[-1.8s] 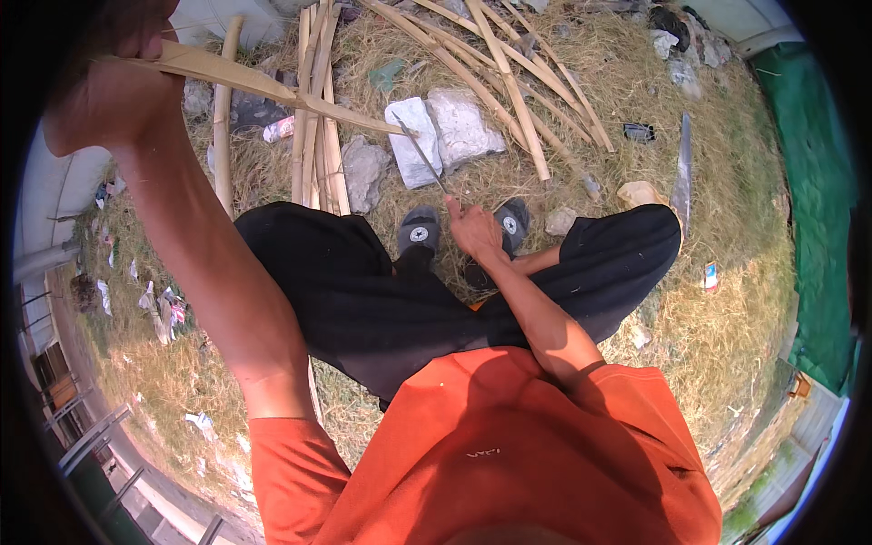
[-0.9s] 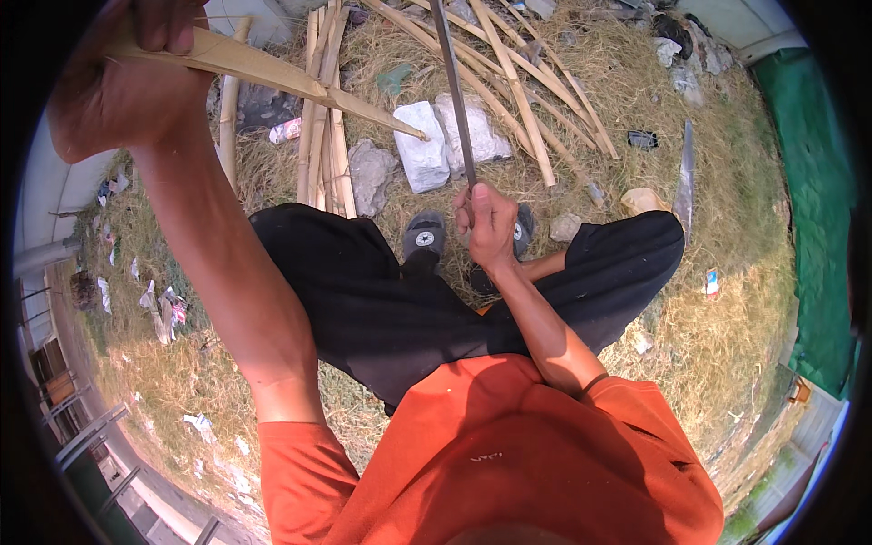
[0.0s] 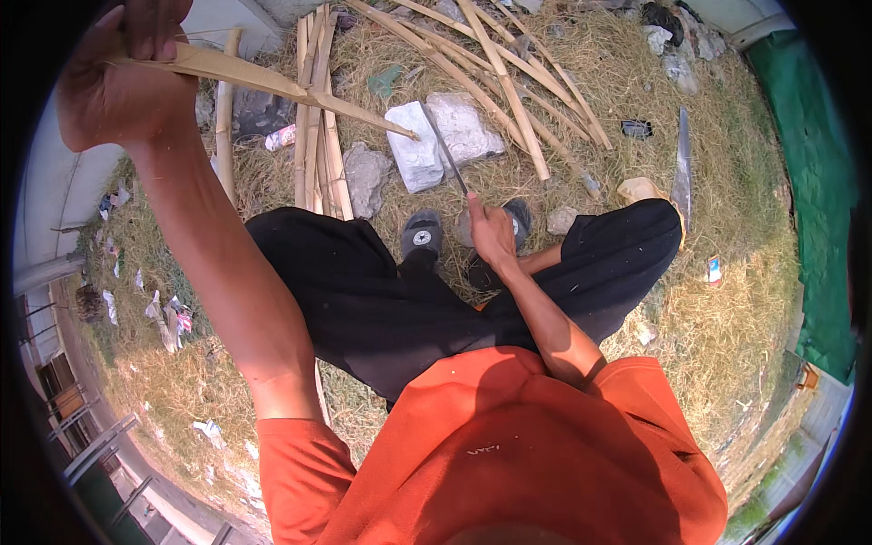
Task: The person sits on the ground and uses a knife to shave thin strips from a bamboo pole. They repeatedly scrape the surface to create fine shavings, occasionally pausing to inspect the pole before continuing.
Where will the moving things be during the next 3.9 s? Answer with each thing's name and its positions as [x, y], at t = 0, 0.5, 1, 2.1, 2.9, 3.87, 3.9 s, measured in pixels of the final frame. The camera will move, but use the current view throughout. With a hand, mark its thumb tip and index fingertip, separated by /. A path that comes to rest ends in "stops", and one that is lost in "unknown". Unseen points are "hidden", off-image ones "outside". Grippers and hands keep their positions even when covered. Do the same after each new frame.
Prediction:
machete with wooden handle: [447, 154] [437, 151] [450, 132] [433, 174] [436, 162] [644, 166] [643, 166]
split bamboo strip: [300, 93] [324, 87] [319, 87] [364, 75] [358, 66] outside outside
right hand: [473, 196]/[474, 224] [464, 193]/[468, 227] [468, 187]/[464, 216] [450, 202]/[454, 226] [456, 202]/[457, 230] [640, 239]/[604, 259] [639, 238]/[604, 258]

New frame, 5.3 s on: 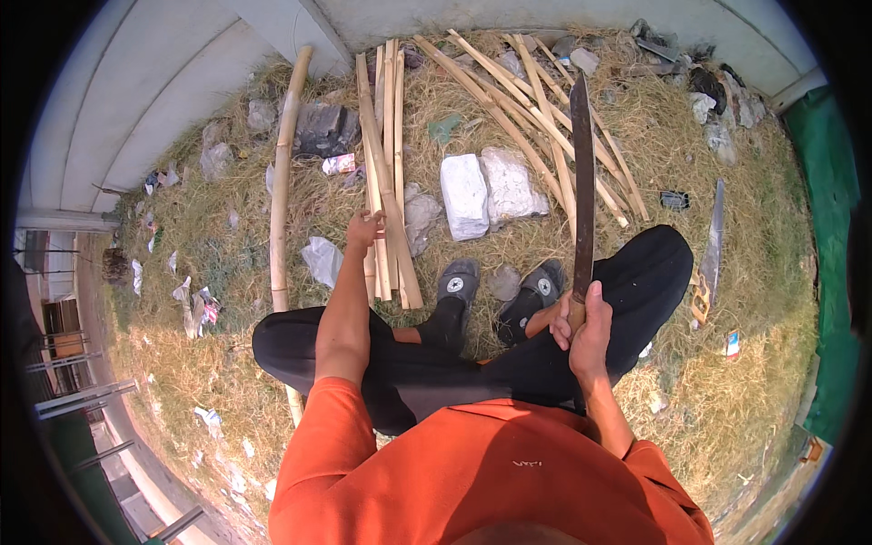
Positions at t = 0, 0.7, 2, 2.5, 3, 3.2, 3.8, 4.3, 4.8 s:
machete with wooden handle: [585, 191] [585, 191] [464, 116] [554, 154] [492, 173] [461, 223] [492, 238] [523, 174] [478, 196]
split bamboo strip: [372, 191] [361, 185] [361, 19] [333, 99] [354, 116] [352, 108] [350, 83] [334, 91] [338, 109]
left hand: [378, 219]/[369, 218] [373, 226]/[373, 229] outside unknown
right hand: [601, 283]/[564, 315] [603, 282]/[569, 313] [466, 217]/[492, 199] [553, 234]/[539, 258] [532, 272]/[510, 303] [505, 310]/[495, 338] [518, 295]/[509, 331] [553, 293]/[520, 312] [515, 281]/[504, 317]

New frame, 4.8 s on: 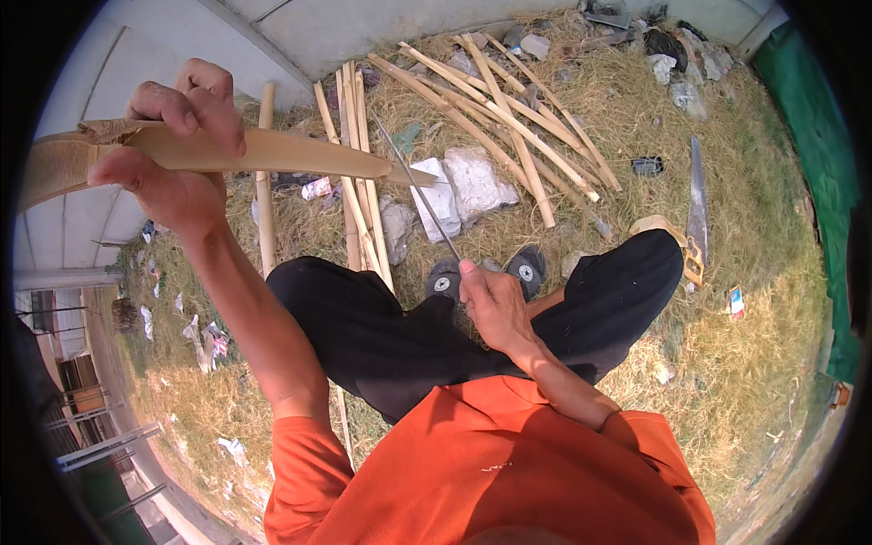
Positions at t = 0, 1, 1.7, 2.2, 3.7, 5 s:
machete with wooden handle: [421, 195] [424, 168] [413, 198] [473, 220] [438, 135] [420, 97]
split bamboo strip: [266, 150] [266, 111] [276, 128] [258, 144] [259, 151] [215, 122]
left hand: [85, 213]/[184, 127] [183, 49]/[193, 51] [155, 93]/[188, 75] [147, 120]/[166, 75] [132, 155]/[199, 95] [135, 128]/[203, 64]
right hand: [465, 267]/[467, 304] [475, 261]/[468, 299] [458, 254]/[472, 288] [500, 268]/[495, 304] [470, 236]/[467, 278] [477, 223]/[468, 277]

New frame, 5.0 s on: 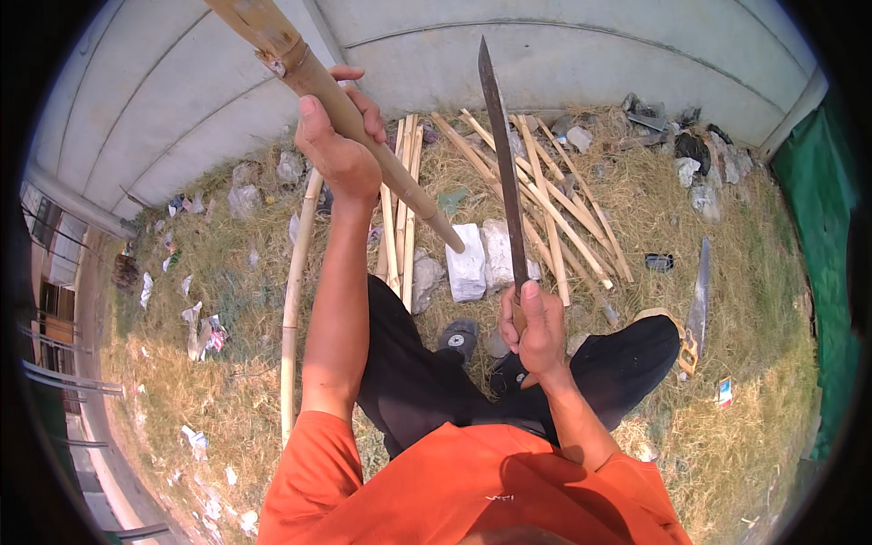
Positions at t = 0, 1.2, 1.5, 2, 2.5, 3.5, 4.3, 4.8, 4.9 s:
machete with wooden handle: [507, 170] [511, 217] [525, 149] [517, 139] [508, 121] [521, 121] [618, 234] [586, 227] [473, 210]
split bamboo strip: [357, 129] [371, 128] [396, 109] [432, 123] [397, 117] [422, 200] [406, 112] [411, 122] [405, 112]
left hand: [293, 95]/[355, 75] [293, 56]/[309, 43] [336, 63]/[375, 45] [463, 145]/[441, 85] [393, 108]/[388, 70] [455, 198]/[445, 184] unknown
right hand: [530, 278]/[509, 323] [507, 271]/[502, 306] [469, 238]/[497, 211] [481, 203]/[493, 204] [469, 183]/[480, 186] [503, 161]/[489, 182] [634, 335]/[555, 368] [584, 412]/[508, 415] [537, 398]/[489, 417]

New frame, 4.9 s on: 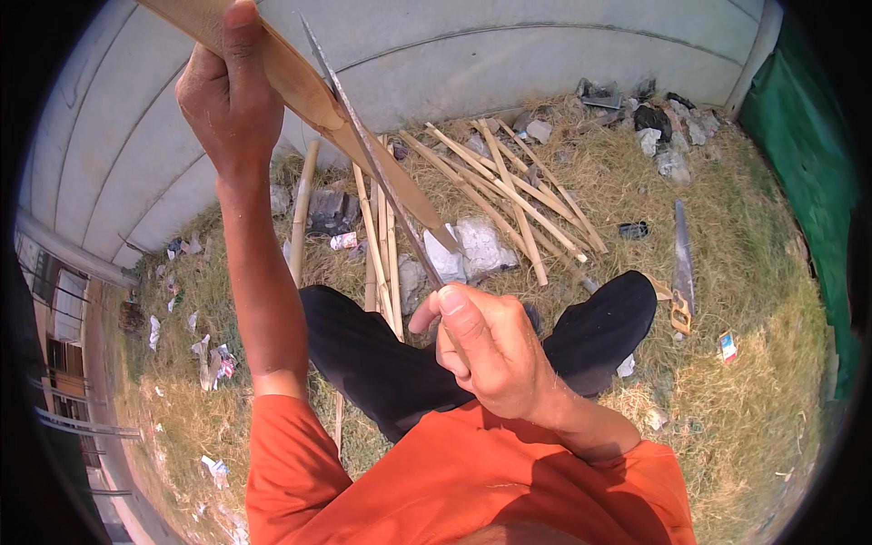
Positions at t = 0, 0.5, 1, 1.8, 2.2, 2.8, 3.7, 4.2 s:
machete with wooden handle: [377, 170] [468, 149] [479, 151] [780, 163] [791, 183] [439, 140] [617, 57] [755, 109]
split bamboo strip: [334, 123] [392, 108] [400, 97] [389, 98] [403, 100] [382, 94] [380, 110] [393, 97]
left hand: [225, 18]/[252, 42] outside outside outside/[343, 4] outside outside/[347, 4] outside/[347, 10] outside/[356, 6]
right hand: [444, 294]/[428, 334] [539, 238]/[510, 321] [556, 210]/[518, 302] [735, 232]/[587, 288] [700, 231]/[573, 264] [515, 223]/[488, 302] [676, 181]/[574, 275] [708, 247]/[572, 292]

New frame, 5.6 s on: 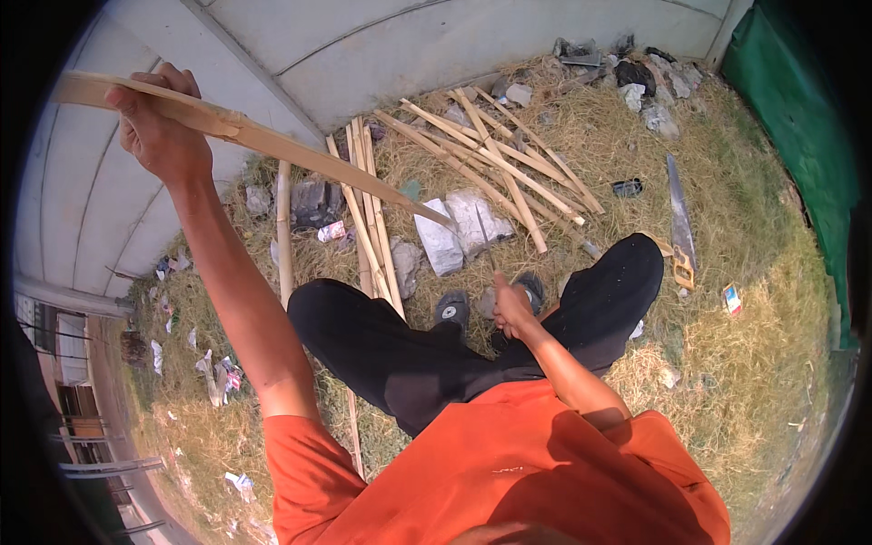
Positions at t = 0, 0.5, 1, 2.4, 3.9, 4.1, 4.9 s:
machete with wooden handle: [488, 245] [424, 181] [464, 248] [518, 180] [425, 209] [437, 212] [435, 168]
split bamboo strip: [259, 138] [250, 132] [271, 108] [261, 176] [332, 249] [332, 247] [342, 173]
left hand: [96, 116]/[153, 107] [118, 77]/[147, 69] [155, 52]/[153, 40] [168, 111]/[174, 117] [143, 197]/[140, 186] [138, 202]/[135, 193] unknown
right hand: [491, 269]/[494, 302] [460, 255]/[450, 294] [479, 277]/[481, 307] [519, 238]/[516, 266] [428, 279]/[436, 261] [431, 271]/[439, 255] [434, 221]/[440, 216]

